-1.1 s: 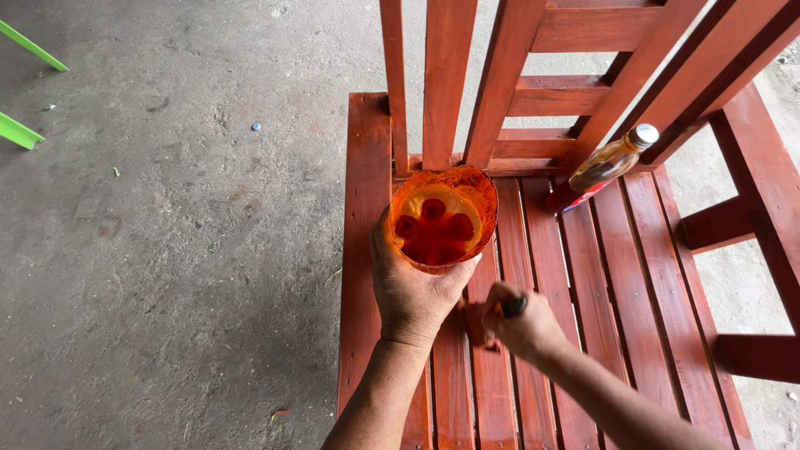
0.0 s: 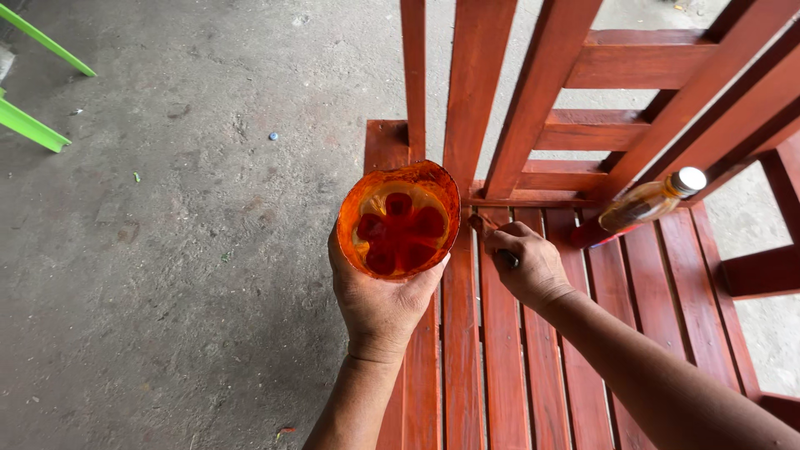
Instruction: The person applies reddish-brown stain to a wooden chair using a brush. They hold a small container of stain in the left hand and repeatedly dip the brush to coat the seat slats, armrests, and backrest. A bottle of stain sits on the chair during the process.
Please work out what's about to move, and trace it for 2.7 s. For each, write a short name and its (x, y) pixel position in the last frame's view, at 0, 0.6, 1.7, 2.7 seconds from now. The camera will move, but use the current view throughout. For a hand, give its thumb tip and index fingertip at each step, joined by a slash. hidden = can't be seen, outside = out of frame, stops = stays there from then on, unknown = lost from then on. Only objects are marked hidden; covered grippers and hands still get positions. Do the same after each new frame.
cut plastic stain container: (399, 221) (367, 225) (455, 256) (464, 435)
paintbrush: (495, 243) (473, 216) (529, 287) outside
left hand: (446, 253)/(363, 209) (416, 250)/(330, 213) (499, 289)/(418, 235) outside/(429, 420)
right hand: (498, 249)/(493, 246) (432, 241)/(436, 224) (518, 301)/(519, 296) outside

